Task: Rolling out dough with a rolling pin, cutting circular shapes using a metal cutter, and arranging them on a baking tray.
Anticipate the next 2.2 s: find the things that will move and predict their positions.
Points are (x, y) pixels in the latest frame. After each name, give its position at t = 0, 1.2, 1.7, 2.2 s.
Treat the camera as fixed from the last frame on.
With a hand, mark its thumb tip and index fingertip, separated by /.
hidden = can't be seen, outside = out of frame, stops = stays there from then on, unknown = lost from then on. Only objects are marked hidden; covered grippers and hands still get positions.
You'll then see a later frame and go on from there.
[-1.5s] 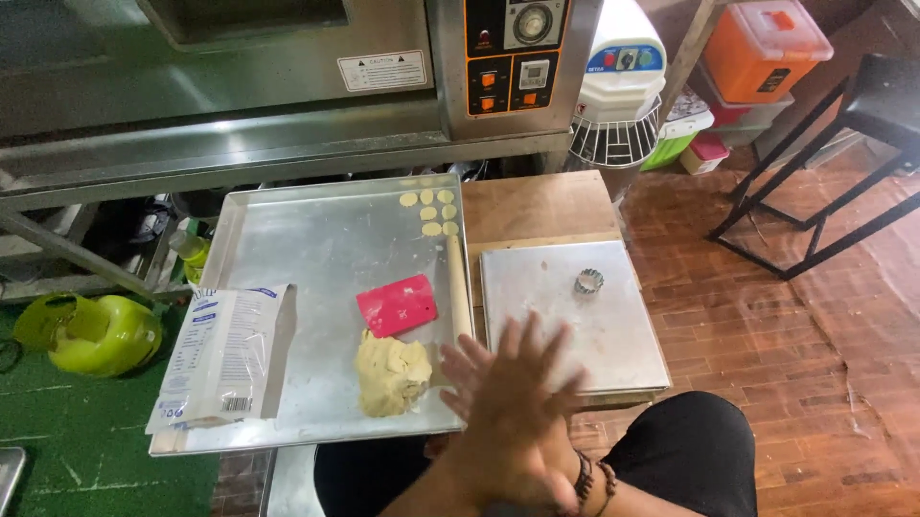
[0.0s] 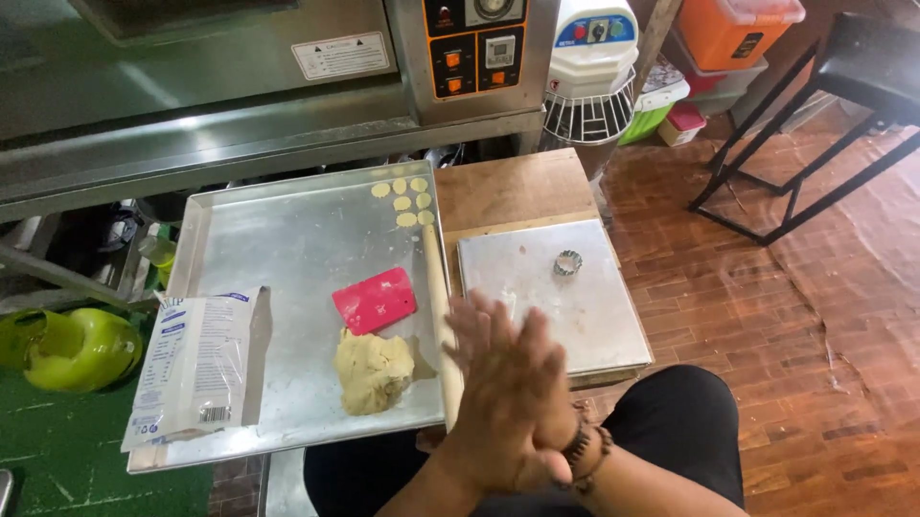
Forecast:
left hand: (555, 470)/(553, 347) (537, 416)/(531, 312) (563, 444)/(557, 334) (537, 413)/(524, 314)
right hand: (454, 390)/(474, 322) (528, 342)/(481, 304) (535, 330)/(475, 299) (530, 366)/(471, 318)

